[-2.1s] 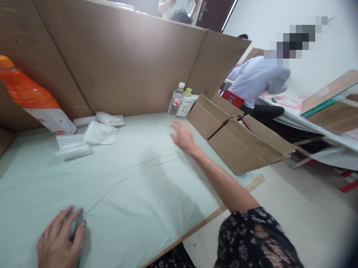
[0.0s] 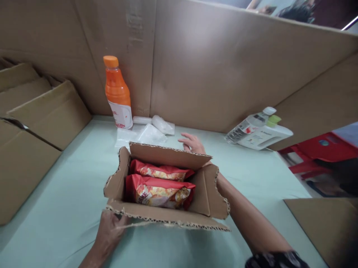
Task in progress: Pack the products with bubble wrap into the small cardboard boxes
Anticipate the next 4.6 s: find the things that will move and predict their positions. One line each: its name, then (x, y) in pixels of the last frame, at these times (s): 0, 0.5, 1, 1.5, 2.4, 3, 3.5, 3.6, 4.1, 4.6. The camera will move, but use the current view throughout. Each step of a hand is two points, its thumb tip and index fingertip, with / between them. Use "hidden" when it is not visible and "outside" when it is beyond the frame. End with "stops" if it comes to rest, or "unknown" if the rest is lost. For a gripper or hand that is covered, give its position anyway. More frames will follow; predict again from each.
small cardboard box with red snack bags: hidden (160, 186) (158, 185) (159, 154) stops
bubble wrap sheet: (161, 124) (208, 130) (215, 181) (215, 181) (200, 228) (171, 254) (162, 250) (163, 250) (154, 246) (145, 250)
right hand: (184, 145)/(177, 143) (211, 141)/(210, 139) (206, 233)/(206, 205) (186, 181)/(185, 165) (204, 260)/(195, 254) outside outside/(168, 261) outside/(169, 260) (165, 264)/(163, 242) (156, 267)/(151, 248)

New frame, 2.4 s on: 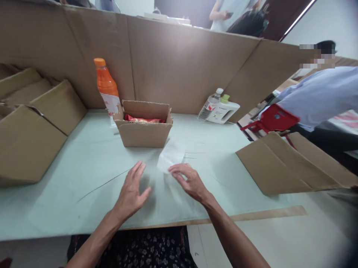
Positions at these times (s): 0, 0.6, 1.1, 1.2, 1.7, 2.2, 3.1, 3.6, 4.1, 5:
small cardboard box with red snack bags: (144, 125) (144, 125) (144, 125) (144, 125) (144, 125) (144, 125) (144, 125) (144, 125) (146, 125) (159, 124)
bubble wrap sheet: (171, 157) (157, 177) (152, 180) (153, 180) (148, 180) (143, 182) (134, 183) (172, 133) (151, 132) (103, 116)
left hand: (147, 186)/(146, 166) (149, 189)/(152, 183) (144, 194)/(148, 184) (143, 191)/(146, 182) (140, 192)/(145, 180) (131, 198)/(124, 181) (128, 197)/(126, 180) (128, 137)/(131, 122) (126, 136)/(133, 133) (138, 145)/(133, 132)
right hand: (174, 172)/(169, 172) (171, 196)/(166, 189) (161, 191)/(156, 186) (161, 191)/(157, 184) (155, 188)/(153, 178) (149, 189)/(146, 183) (133, 206)/(136, 195) (174, 139)/(176, 140) (156, 125)/(159, 127) (170, 134)/(172, 135)

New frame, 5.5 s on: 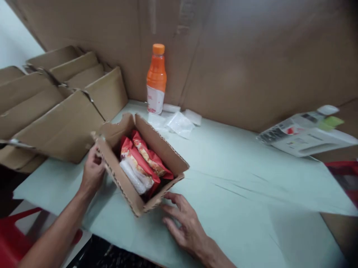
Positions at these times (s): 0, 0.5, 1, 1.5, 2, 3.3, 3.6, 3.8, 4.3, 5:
small cardboard box with red snack bags: (140, 165) (130, 129) (123, 104) (121, 98) stops
small cardboard box with white and blue snack bags: (342, 238) (342, 238) (342, 238) (342, 238) (342, 238) outside hidden (220, 212) (226, 190) (211, 163)

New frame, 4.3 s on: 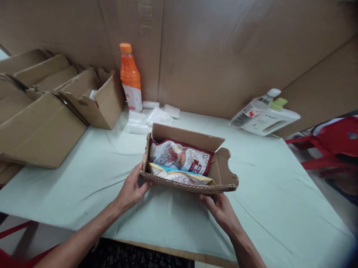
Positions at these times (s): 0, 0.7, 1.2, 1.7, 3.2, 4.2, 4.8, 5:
small cardboard box with white and blue snack bags: (185, 162) (183, 148) (181, 147) (174, 137) (174, 137) (174, 137) (178, 140) (177, 139)
bubble wrap sheet: (138, 123) (137, 125) (123, 186) (132, 194) (130, 191) (156, 192) (169, 142) (169, 144)
left hand: (151, 179)/(151, 165) (132, 127)/(130, 119) (110, 197)/(117, 189) (126, 213)/(132, 206) (120, 197)/(123, 189) (129, 191)/(128, 173) (146, 158)/(155, 157) (149, 154)/(156, 153)
right hand: (198, 193)/(196, 190) (194, 176)/(197, 175) (184, 175)/(193, 169) (173, 206)/(177, 184) (132, 214)/(127, 205) (164, 198)/(162, 194) (177, 136)/(177, 139) (174, 139)/(172, 142)

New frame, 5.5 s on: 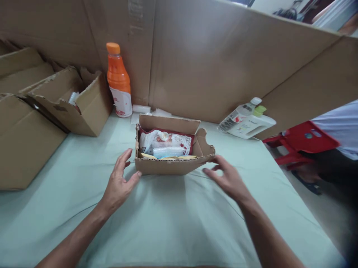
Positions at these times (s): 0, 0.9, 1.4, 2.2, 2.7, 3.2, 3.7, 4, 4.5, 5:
small cardboard box with white and blue snack bags: (169, 147) (38, 176) (24, 149) (25, 147) stops
bubble wrap sheet: (73, 98) (73, 98) (73, 98) (73, 98) (73, 98) (73, 98) (73, 98) (73, 98) (76, 99) (126, 88)
bubble wrap sheet: (168, 152) (168, 152) (168, 152) (168, 152) (168, 152) (168, 152) (168, 152) (168, 152) (168, 152) (151, 145)
left hand: (139, 170)/(130, 149) (43, 217)/(29, 207) (57, 188)/(21, 181) (64, 203)/(68, 193) (64, 203)/(70, 194) (76, 203)/(83, 193) (111, 180)/(118, 177) stops
right hand: (204, 166)/(205, 156) (98, 161)/(97, 143) (88, 149)/(86, 135) (104, 209)/(104, 189) (105, 207)/(105, 188) (104, 211)/(105, 190) (115, 194)/(103, 190) (72, 88)/(69, 88) (69, 101)/(70, 94) (129, 78)/(132, 75)

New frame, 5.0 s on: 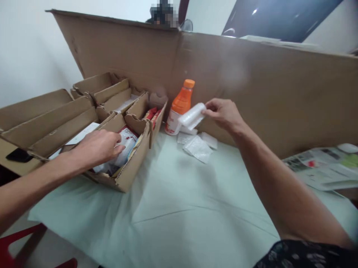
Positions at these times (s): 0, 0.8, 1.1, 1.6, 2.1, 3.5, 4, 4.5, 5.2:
bubble wrap sheet: (192, 117) (192, 140) (192, 140) (192, 140) (192, 140) (192, 140) (192, 140) (192, 140) hidden
bubble wrap sheet: (151, 155) (183, 158) (183, 158) (183, 158) (183, 158) (183, 158) (183, 158) (183, 158) hidden
bubble wrap sheet: hidden hidden hidden (119, 106) (187, 106) hidden hidden hidden hidden
bubble wrap sheet: hidden hidden hidden hidden hidden hidden (101, 82) (205, 142) (206, 131)
bubble wrap sheet: hidden hidden hidden hidden hidden hidden hidden (195, 116) (207, 150)
right hand: (201, 111)/(201, 107) (195, 109)/(189, 106) (138, 100)/(135, 93) (122, 111)/(124, 109) (191, 101)/(193, 102) unknown

